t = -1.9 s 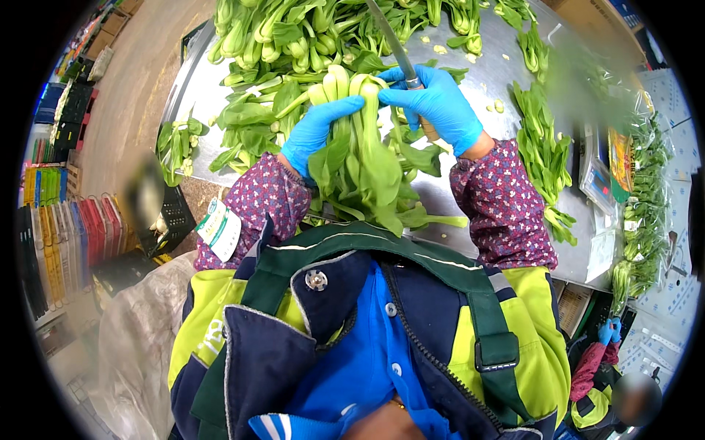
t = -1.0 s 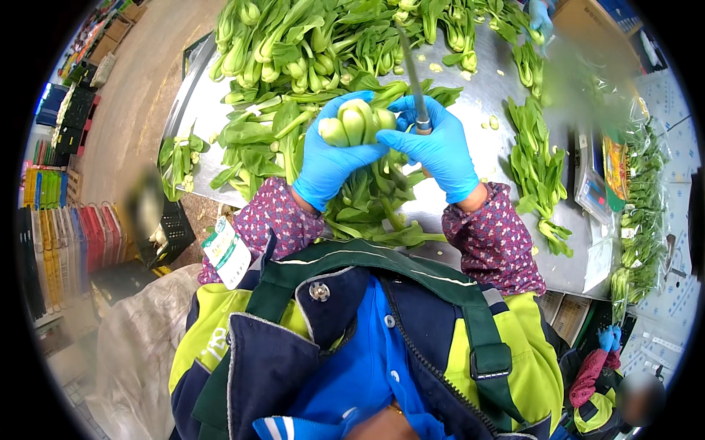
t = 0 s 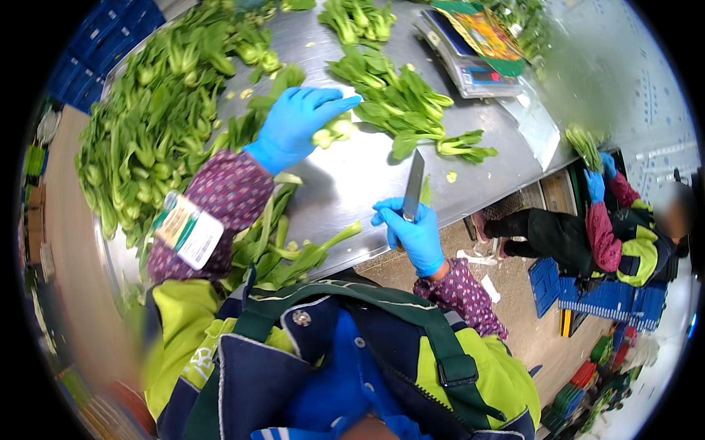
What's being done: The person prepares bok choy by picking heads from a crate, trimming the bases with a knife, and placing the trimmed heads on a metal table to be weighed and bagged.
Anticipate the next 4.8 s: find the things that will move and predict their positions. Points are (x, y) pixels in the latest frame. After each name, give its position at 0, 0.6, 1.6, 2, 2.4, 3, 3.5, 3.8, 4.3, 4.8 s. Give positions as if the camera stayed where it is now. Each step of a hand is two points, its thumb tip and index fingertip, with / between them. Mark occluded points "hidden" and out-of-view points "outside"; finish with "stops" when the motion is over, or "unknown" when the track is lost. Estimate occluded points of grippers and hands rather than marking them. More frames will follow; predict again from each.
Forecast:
knife with wooden handle: (412, 196) (429, 213) (206, 180) (203, 219) (215, 220) (193, 188) (207, 177) (211, 133) (197, 194) (207, 165)
bunch of bok choy: (314, 123) (394, 103) (352, 117) stops
bok choy head: hidden hidden (195, 202) (188, 244) (193, 263) (227, 243) (233, 234) (193, 260) (192, 226) (177, 284)
bok choy head: hidden hidden hidden hidden hidden hidden hidden hidden (186, 201) (179, 257)
left hand: (333, 129)/(355, 97) (390, 127)/(422, 107) (193, 221)/(180, 204) (187, 244)/(177, 217) (194, 264)/(187, 235) (161, 247)/(178, 230) (187, 252)/(158, 230) (198, 253)/(196, 233) (204, 221)/(188, 202) (180, 245)/(171, 229)
right hand: (382, 211)/(375, 206) (407, 224)/(402, 222) (213, 204)/(209, 182) (220, 207)/(191, 194) (231, 208)/(208, 202) (203, 228)/(196, 206) (213, 220)/(207, 200) (202, 143)/(212, 127) (186, 208)/(176, 183) (210, 180)/(205, 170)

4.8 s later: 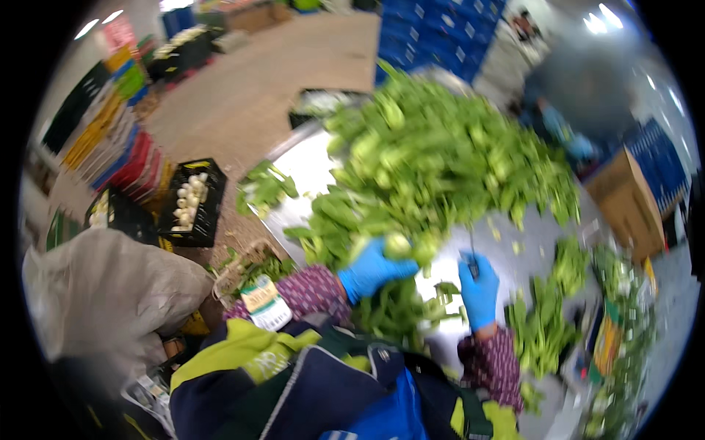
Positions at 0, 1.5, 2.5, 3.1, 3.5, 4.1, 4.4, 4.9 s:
knife with wooden handle: (471, 256) (436, 227) (437, 244) (444, 252) (466, 240) (457, 250) (410, 248) (359, 143)
bok choy head: (368, 266) (378, 269) (353, 258) (341, 259) (360, 254) (365, 261) (360, 250) (326, 239)
bok choy head: (398, 264) (396, 269) (373, 263) (353, 264) (376, 258) (384, 260) (372, 251) (338, 238)
bok choy head: hidden hidden (394, 257) (381, 271) (430, 265) (442, 263) (383, 247) (345, 231)
left hand: (416, 266)/(416, 247) (399, 274)/(403, 259) (378, 274)/(391, 254) (348, 276)/(366, 272) (382, 259)/(388, 240) (385, 265)/(388, 245) (381, 249)/(388, 219) (345, 236)/(352, 214)
right hand: (462, 265)/(465, 255) (413, 225)/(419, 215) (437, 252)/(441, 229) (438, 257)/(437, 245) (432, 264)/(442, 254) (437, 251)/(449, 248) (390, 248)/(391, 238) (374, 162)/(366, 140)

